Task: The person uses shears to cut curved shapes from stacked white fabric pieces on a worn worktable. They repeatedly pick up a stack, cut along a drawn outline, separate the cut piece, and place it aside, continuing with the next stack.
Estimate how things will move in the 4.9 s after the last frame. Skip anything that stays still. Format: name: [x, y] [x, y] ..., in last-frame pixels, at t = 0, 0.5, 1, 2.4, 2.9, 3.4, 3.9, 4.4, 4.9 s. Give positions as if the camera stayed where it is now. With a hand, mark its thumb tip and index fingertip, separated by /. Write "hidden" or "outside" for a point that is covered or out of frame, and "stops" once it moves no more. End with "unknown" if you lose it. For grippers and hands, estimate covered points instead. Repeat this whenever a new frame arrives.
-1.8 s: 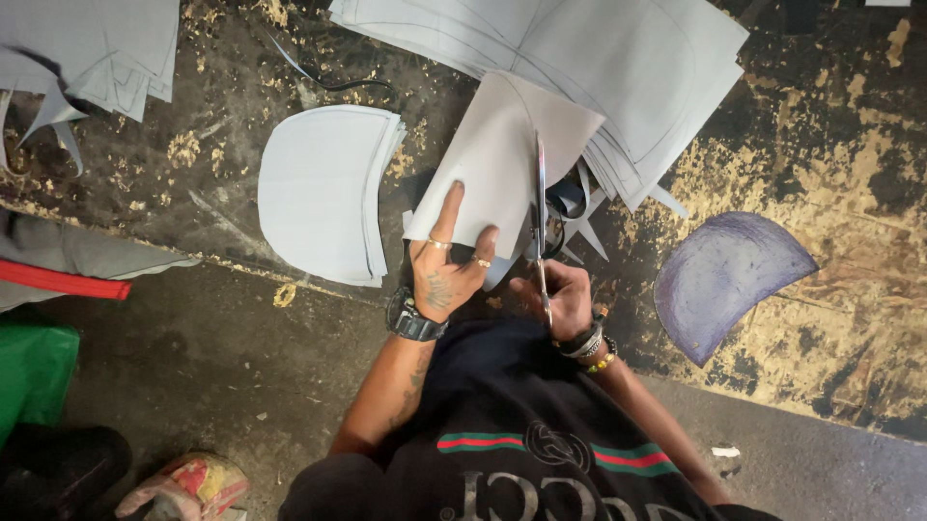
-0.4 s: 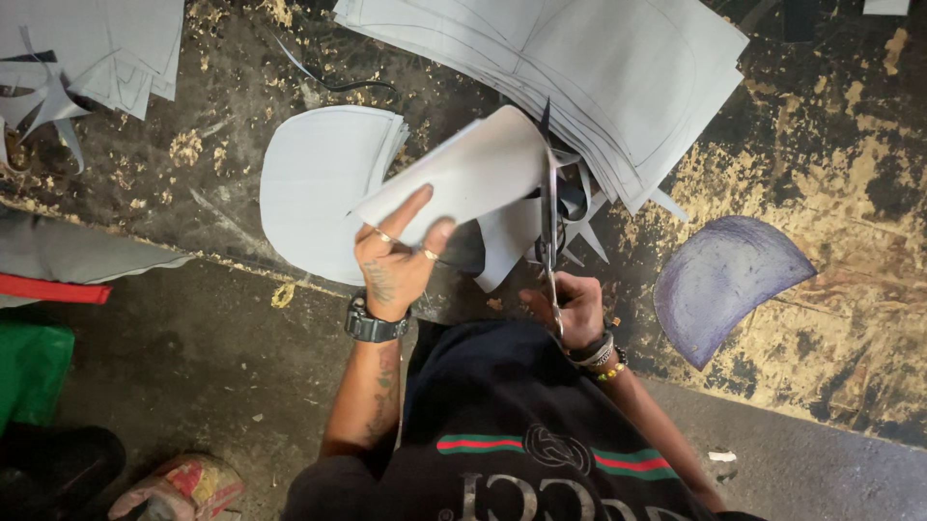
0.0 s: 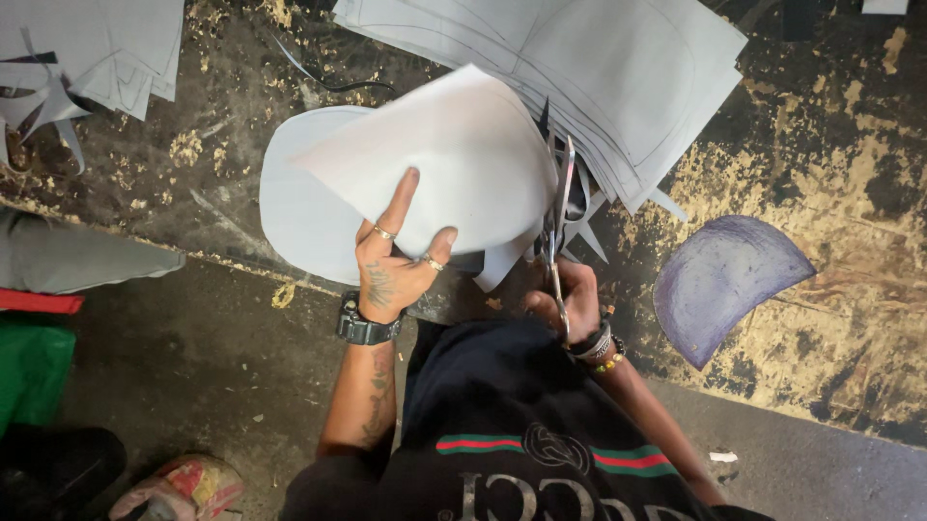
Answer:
large metal shears: [556, 243] [549, 239] [543, 246] [531, 259] [525, 264] [527, 262] [530, 258] [535, 257] [540, 264]
white fabric piece, cap-brim shape: [449, 162] [442, 171] [407, 165] [392, 171] [377, 175] [412, 186] [425, 193] [443, 189] [448, 201]
left hand: [450, 232]/[409, 166] [438, 227]/[405, 165] [422, 215]/[377, 174] [416, 213]/[383, 180] [412, 221]/[384, 190] [407, 215]/[369, 169] [413, 219]/[374, 167] [422, 230]/[388, 173] [419, 233]/[404, 184]
right hand: [527, 300]/[532, 278] [525, 296]/[536, 290] [519, 308]/[541, 314] [515, 312]/[536, 319] [515, 316]/[529, 320] [509, 314]/[529, 318] [507, 308]/[525, 314] [511, 304]/[533, 309] [522, 310]/[542, 313]

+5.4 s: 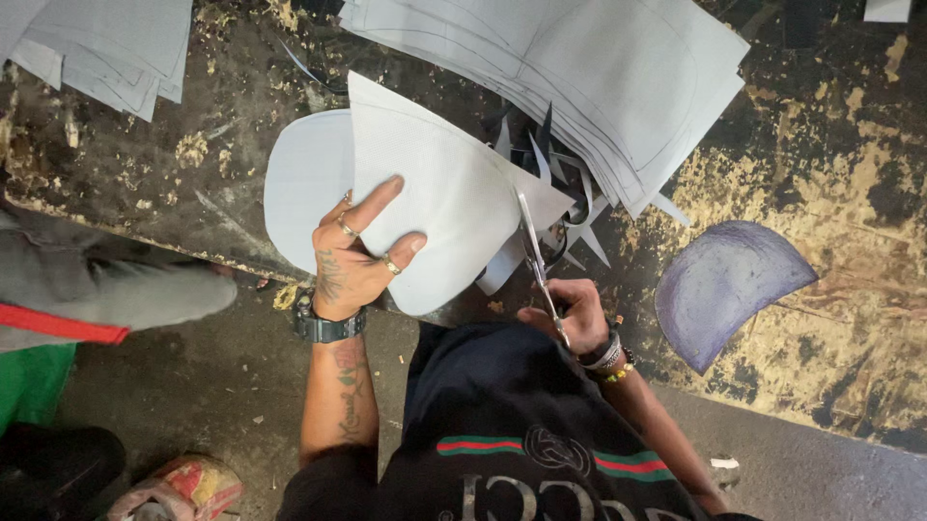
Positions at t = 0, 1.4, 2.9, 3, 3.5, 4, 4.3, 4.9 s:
large metal shears: [537, 269] [539, 266] [590, 236] [586, 236] [574, 233] [584, 231] [593, 226] [591, 225]
white fabric piece, cap-brim shape: [437, 195] [449, 239] [282, 105] [284, 135] [338, 188] [346, 183] [350, 194] [329, 191]
left hand: [422, 239]/[397, 179] [434, 274]/[449, 219] [316, 193]/[260, 172] [357, 215]/[307, 190] [407, 264]/[358, 245] [327, 166]/[282, 155] [289, 178]/[287, 180] [265, 185]/[264, 178]
right hand: [520, 313]/[546, 313] [529, 316]/[548, 306] [560, 279]/[570, 288] [561, 280]/[569, 286] [551, 279]/[557, 283] [560, 279]/[564, 282] [563, 273]/[568, 280] [563, 270]/[569, 278]

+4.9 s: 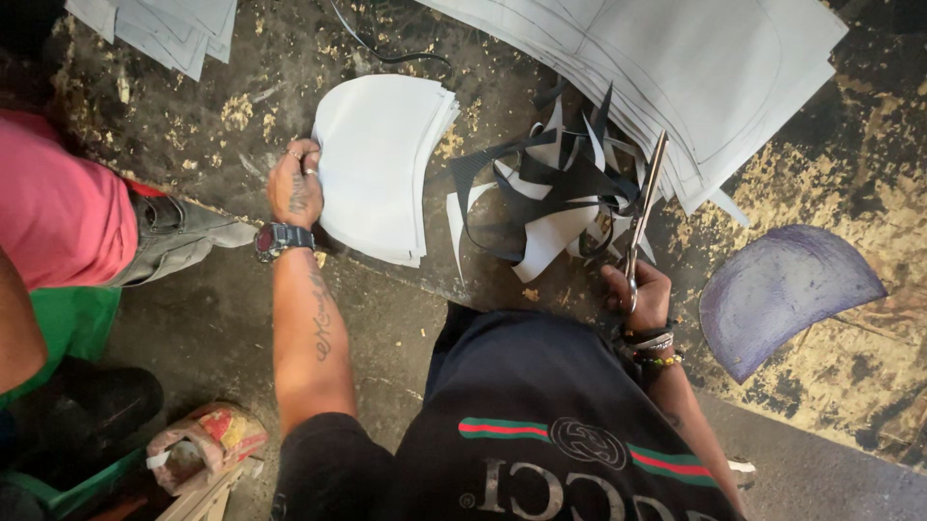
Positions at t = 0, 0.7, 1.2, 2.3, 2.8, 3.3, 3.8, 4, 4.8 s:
large metal shears: [642, 223] [642, 222] [639, 222] [634, 227] [637, 221] [632, 223] [643, 211] [652, 205] [617, 283]
white fabric piece, cap-brim shape: [374, 165] [372, 166] [372, 162] [365, 147] stops
long white fabric sheet with drawn outlines: [645, 32] [645, 32] [645, 32] [645, 32] [635, 5] outside [655, 19] [667, 72] [636, 144]
left hand: [313, 155]/[312, 147] [332, 150]/[307, 140] [356, 155]/[294, 135] outside outside outside [549, 152]/[545, 161] [591, 230]/[597, 226] [539, 185]/[530, 176]
right hand: [606, 267]/[610, 276] [607, 267]/[610, 276] [605, 265]/[608, 272] [605, 265]/[612, 264] [606, 257]/[613, 261] [602, 257]/[609, 261] [611, 248]/[606, 250] [628, 246]/[603, 243] [606, 326]/[624, 325]

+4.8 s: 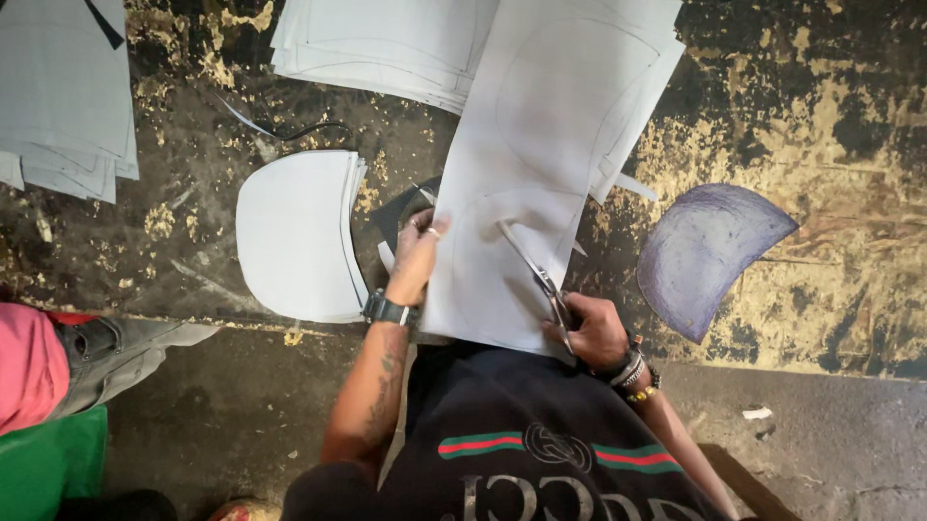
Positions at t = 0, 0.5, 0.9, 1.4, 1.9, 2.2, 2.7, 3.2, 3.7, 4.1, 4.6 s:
large metal shears: [545, 284] [701, 115] [637, 179] [573, 325] [585, 339] [573, 336] [571, 336] [570, 331] [560, 326] [560, 327] [549, 320]
long white fabric sheet with drawn outlines: [529, 152] [536, 94] [469, 193] [463, 192] [479, 174] [478, 174] [475, 177] [477, 177] [469, 185] [465, 188] [466, 197]
left hand: [447, 219]/[440, 211] [444, 62]/[440, 16] [428, 233]/[426, 216] [462, 285]/[455, 263] [497, 272]/[478, 230] [508, 275]/[486, 232] [514, 278]/[487, 232] [505, 268]/[492, 231] [498, 287]/[462, 231] [488, 272]/[468, 229] [488, 289]/[457, 232]
right hand: [547, 326]/[563, 319] [623, 161]/[634, 165] [602, 226]/[616, 236] [580, 377]/[590, 365] [610, 407]/[596, 378] [580, 398]/[589, 374] [574, 398]/[590, 376] [571, 380]/[593, 379] [563, 379]/[582, 373] [561, 376]/[581, 374] [553, 375]/[572, 367]

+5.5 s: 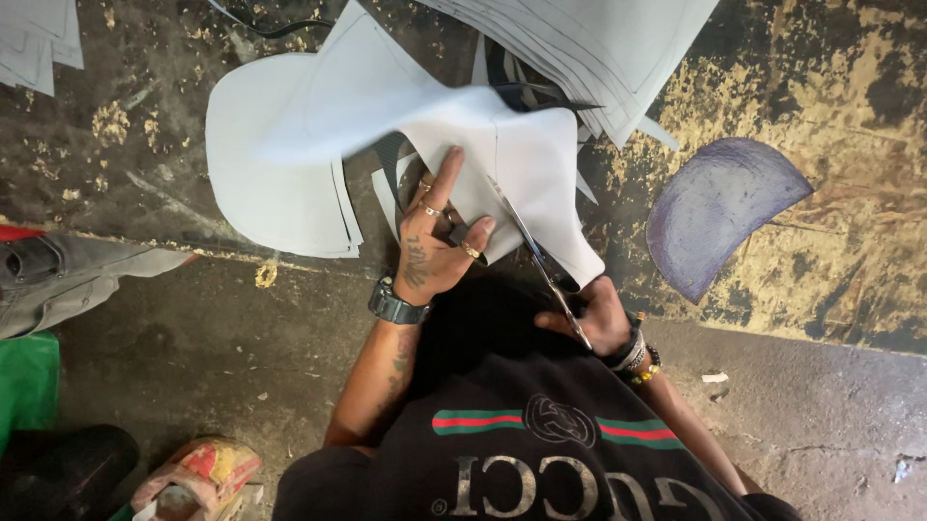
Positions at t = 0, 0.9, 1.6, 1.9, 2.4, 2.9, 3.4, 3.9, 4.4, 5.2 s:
large metal shears: [537, 260] [535, 257] [531, 247] [527, 243] [522, 255] [509, 245] [516, 255] stops
long white fabric sheet with drawn outlines: [471, 130] [478, 126] [494, 132] [499, 134] [500, 143] [496, 143] [487, 134] [494, 146] [471, 134] [471, 139]
left hand: [489, 222]/[455, 148] [472, 220]/[425, 138] [485, 239]/[449, 159] [483, 241]/[452, 170] [466, 209]/[425, 135] [474, 222]/[418, 140] [447, 200]/[410, 130] [465, 222]/[419, 139] [447, 205]/[401, 127] [433, 194]/[390, 119]
right hand: [539, 321]/[545, 263] [534, 315]/[558, 301] [528, 303]/[551, 296] [523, 296]/[542, 292] [520, 306]/[549, 305] [504, 302]/[525, 295] [514, 302]/[542, 303] stops

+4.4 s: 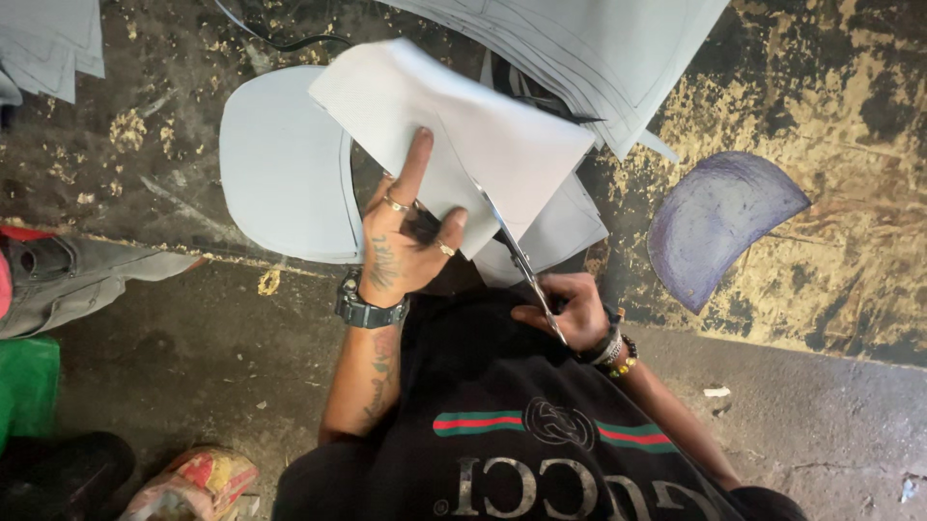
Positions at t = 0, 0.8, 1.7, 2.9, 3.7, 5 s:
large metal shears: [521, 263] [521, 260] [512, 238] [605, 207] [619, 216] [609, 207]
long white fabric sheet with drawn outlines: [485, 145] [484, 149] [514, 168] [507, 175] stops
white fabric strip with black backing: hidden hidden hidden [214, 161] [301, 158] [325, 149]
left hand: [462, 211]/[422, 134] [448, 200]/[411, 126] [478, 228]/[451, 144] [255, 187]/[215, 143] [341, 210]/[350, 178] [321, 163]/[325, 152]
right hand: [516, 314]/[547, 309] [514, 309]/[547, 305] [498, 295]/[529, 290] [566, 251]/[571, 256] [588, 238]/[593, 247] [573, 225]/[585, 247]

